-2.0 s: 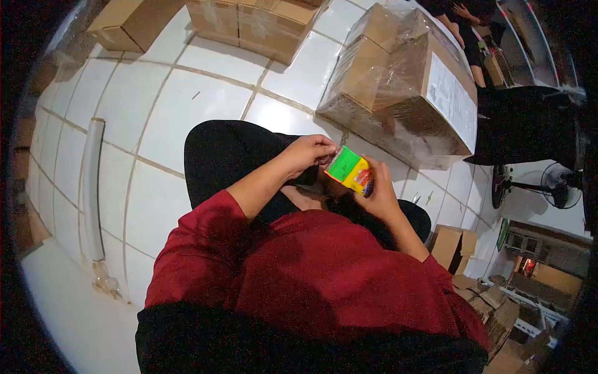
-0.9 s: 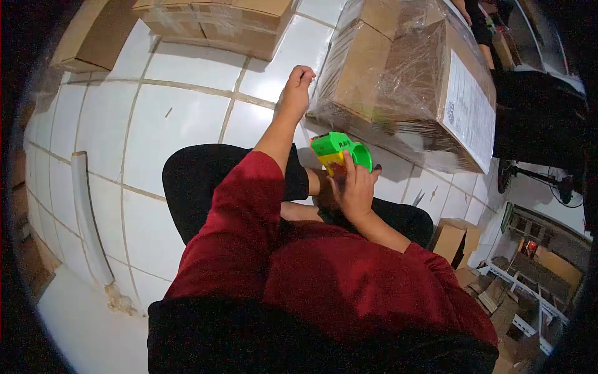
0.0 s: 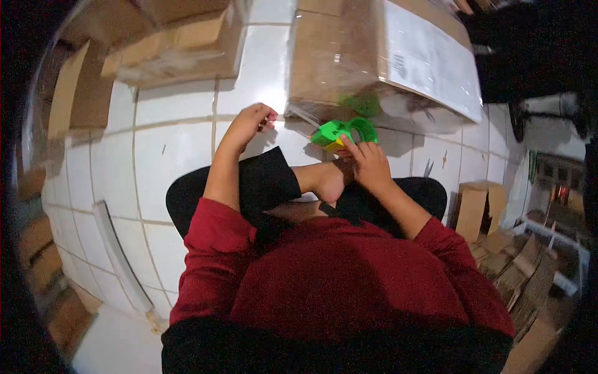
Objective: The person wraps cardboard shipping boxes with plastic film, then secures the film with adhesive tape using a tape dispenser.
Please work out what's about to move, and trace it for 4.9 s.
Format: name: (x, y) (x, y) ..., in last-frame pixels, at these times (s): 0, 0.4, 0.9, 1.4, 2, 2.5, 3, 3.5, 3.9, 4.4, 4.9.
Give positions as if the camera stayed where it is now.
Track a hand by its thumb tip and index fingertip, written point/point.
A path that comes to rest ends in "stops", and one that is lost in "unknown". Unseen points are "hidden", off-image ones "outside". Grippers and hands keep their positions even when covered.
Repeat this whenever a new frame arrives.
green and yellow tape dispenser: (344, 135) (432, 153) (467, 148) (474, 146) (472, 141) (501, 145) (452, 173) (457, 177) (457, 177) (446, 173) (441, 175)
left hand: (266, 106)/(272, 110) (307, 122)/(308, 129) (354, 144)/(351, 143) (445, 158)/(443, 148) (438, 144)/(441, 137) (447, 145)/(446, 135) (432, 171)/(431, 165) (296, 126)/(283, 115) (270, 111)/(261, 94) (292, 116)/(289, 105) (301, 80)/(289, 53)
right hand: (355, 160)/(345, 136) (428, 170)/(427, 153) (461, 162)/(462, 147) (464, 152)/(464, 146) (459, 148)/(461, 137) (496, 142)/(496, 139) (462, 165)/(462, 163) (420, 142)/(420, 123) (420, 136)/(420, 132) (448, 174)/(456, 171) (441, 176)/(445, 181)

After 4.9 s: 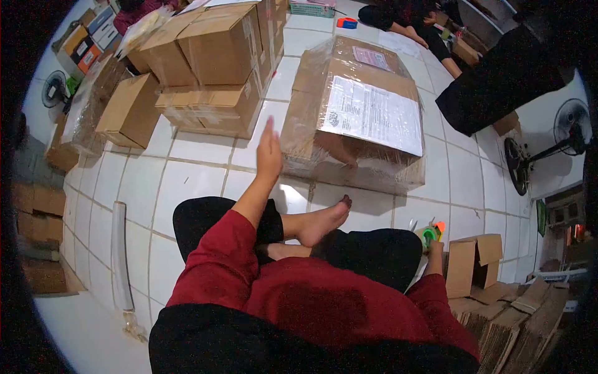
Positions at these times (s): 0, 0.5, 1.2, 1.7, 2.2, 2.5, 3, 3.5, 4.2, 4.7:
green and yellow tape dispenser: (430, 236) (449, 215) (287, 195) (230, 102) (254, 116) (264, 114) (325, 86) (421, 112) (460, 161) (445, 182)
left hand: (275, 134)/(271, 117) (298, 122)/(300, 118) (274, 176)/(287, 177) (240, 134)/(244, 134) (283, 138)/(287, 144) (282, 135)/(276, 133) (282, 136)/(290, 145) (299, 134)/(303, 116) (414, 126)/(422, 107) (432, 153)/(440, 136)
right hand: (430, 237)/(436, 243) (449, 226)/(461, 207) (327, 206)/(299, 178) (281, 101)/(249, 86) (281, 107)/(267, 107) (295, 105)/(280, 104) (367, 96)/(331, 78) (448, 126)/(421, 96) (465, 172)/(461, 147) (451, 194)/(449, 174)

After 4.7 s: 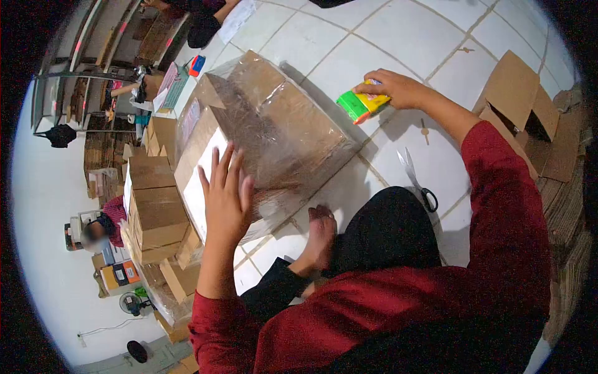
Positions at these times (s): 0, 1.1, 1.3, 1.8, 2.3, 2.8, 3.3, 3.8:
green and yellow tape dispenser: (364, 102) (363, 102) (381, 95) (419, 105) stops
left hand: (252, 178)/(243, 146) (353, 141)/(341, 128) (358, 140)/(347, 132) (385, 162)/(383, 150) (179, 258)/(170, 247) (224, 221)/(236, 214) (196, 208)/(206, 199) (197, 190)/(204, 185)
right hand: (392, 96)/(358, 89) (361, 116)/(358, 110) (379, 98)/(379, 91) (402, 95)/(404, 74) (324, 137)/(317, 114) (331, 114)/(331, 124) (253, 73)/(272, 63) (246, 74)/(266, 59)

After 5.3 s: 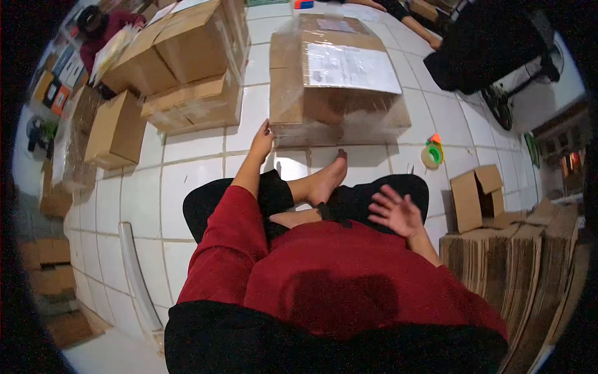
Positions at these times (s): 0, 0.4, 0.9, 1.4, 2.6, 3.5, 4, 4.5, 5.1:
film-wrapped bundle of labeled cardboard boxes: (335, 79) (335, 79) (335, 79) (335, 79) (335, 79) (335, 79) (334, 85) (352, 70) (347, 79)
left hand: (276, 137)/(269, 120) (282, 146)/(267, 133) (288, 137)/(278, 135) (358, 182)/(359, 161) (366, 171)/(380, 204) (255, 58)/(256, 64) (268, 47)/(277, 55) (309, 22)/(314, 29) (265, 68)/(269, 73)
right hand: (409, 195)/(386, 188) (420, 182)/(400, 179) (419, 161)/(404, 156) (413, 135)/(412, 125) unknown

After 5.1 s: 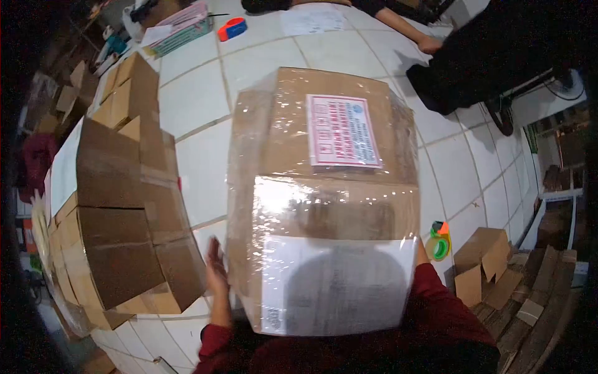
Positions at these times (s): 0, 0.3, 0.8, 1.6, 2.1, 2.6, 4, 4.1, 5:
film-wrapped bundle of labeled cardboard boxes: (327, 201) (308, 200) (286, 206) (286, 225) (283, 237) (276, 229) (308, 183) (314, 180) (289, 185)
left hand: (207, 250)/(214, 234) (208, 263)/(220, 248) (208, 238)/(220, 229) (214, 254)/(225, 243) (216, 268)/(226, 255) (216, 272)/(227, 262) (240, 276)/(252, 267) (249, 280)/(261, 269) (227, 279)/(233, 263)
right hand: (407, 209)/(390, 208) (394, 228)/(376, 225) (422, 191)/(411, 182) (430, 204)/(417, 197) (426, 174)/(417, 167) (379, 152)/(379, 148) (435, 211)/(428, 210) (432, 213)/(425, 212) (414, 117)/(408, 112)

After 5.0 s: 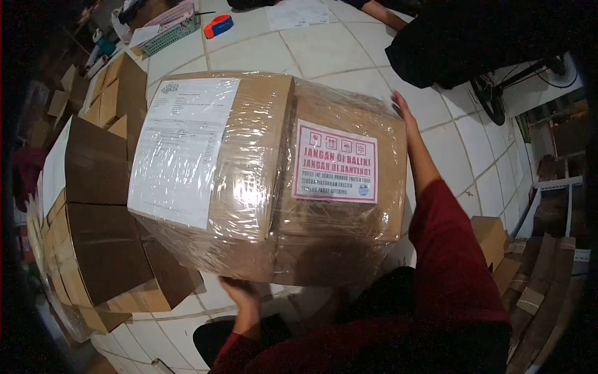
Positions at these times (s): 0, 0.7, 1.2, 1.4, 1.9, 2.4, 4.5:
film-wrapped bundle of labeled cardboard boxes: (273, 176) (275, 190) (287, 188) (287, 189) (280, 182) stops
left hand: (215, 274)/(221, 258) (194, 257)/(205, 242) (191, 230)/(208, 223) (270, 297)/(277, 280) (350, 344)/(356, 300) (347, 303)/(341, 302) (382, 212)/(384, 213)
right hand: (399, 103)/(393, 98) (424, 186)/(407, 183) (408, 204)/(400, 200) (394, 220)/(383, 217) (397, 247)/(401, 227) (391, 228)/(392, 217) (384, 213)/(377, 206)

